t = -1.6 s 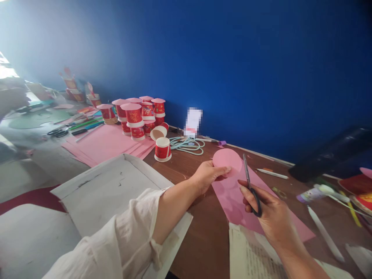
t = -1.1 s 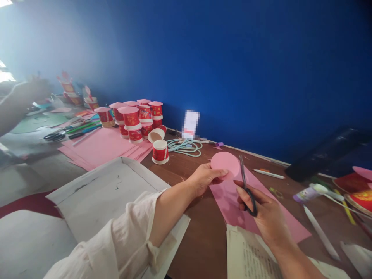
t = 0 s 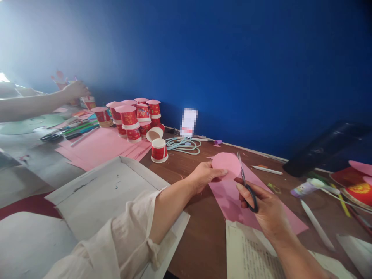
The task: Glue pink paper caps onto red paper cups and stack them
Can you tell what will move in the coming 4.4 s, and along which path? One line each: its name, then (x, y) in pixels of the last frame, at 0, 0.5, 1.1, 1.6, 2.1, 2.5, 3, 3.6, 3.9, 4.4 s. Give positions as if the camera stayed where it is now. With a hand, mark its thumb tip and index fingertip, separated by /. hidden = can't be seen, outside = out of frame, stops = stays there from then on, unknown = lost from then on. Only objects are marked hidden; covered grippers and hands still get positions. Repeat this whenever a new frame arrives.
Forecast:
pink paper circle: (227, 165) (227, 165) (235, 176) (234, 170) (224, 161) stops
black-handled scissors: (245, 183) (248, 182) (258, 181) (252, 181) (241, 182) stops
left hand: (232, 170)/(228, 170) (232, 170)/(228, 170) (239, 185)/(233, 183) (237, 175)/(231, 172) (227, 162)/(224, 161) (225, 160)/(224, 156) (225, 161)/(226, 158) stops
right hand: (238, 184)/(235, 180) (240, 183)/(238, 178) (245, 182)/(248, 173) (236, 183)/(241, 178) (236, 185)/(232, 177) stops

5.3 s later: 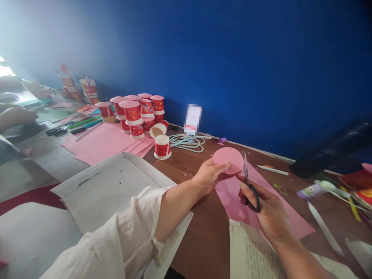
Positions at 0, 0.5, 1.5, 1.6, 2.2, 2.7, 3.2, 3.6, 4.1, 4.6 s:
pink paper circle: (228, 160) (227, 160) (228, 161) (229, 161) (220, 152) (222, 151) (223, 150) (219, 152) (221, 147) (220, 156)
black-handled scissors: (248, 182) (248, 182) (247, 182) (247, 182) (243, 183) stops
left hand: (233, 163)/(233, 159) (232, 162)/(232, 159) (233, 163)/(233, 159) (233, 163)/(233, 159) (221, 155)/(219, 155) (223, 155)/(219, 157) (226, 157)/(221, 158) (220, 156)/(218, 155) (220, 153)/(217, 155) (228, 160)/(225, 157)
right hand: (241, 183)/(238, 177) (240, 183)/(238, 177) (241, 184)/(239, 178) (241, 183)/(238, 177) (236, 186)/(235, 178) (235, 186)/(234, 179) (235, 185)/(234, 179) (236, 184)/(235, 179) (233, 187)/(231, 180) (233, 184)/(231, 178)

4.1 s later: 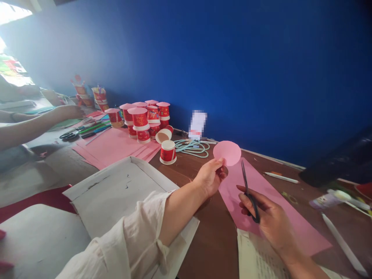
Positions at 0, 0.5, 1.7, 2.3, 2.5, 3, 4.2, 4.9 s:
pink paper circle: (227, 153) (226, 162) (228, 167) stops
left hand: (227, 159)/(223, 161) (234, 166)/(231, 164) (237, 171)/(236, 169) (237, 171)/(236, 169) (236, 171)/(237, 170) (235, 171)/(234, 168) (238, 174)/(237, 171) (238, 173)/(236, 171)

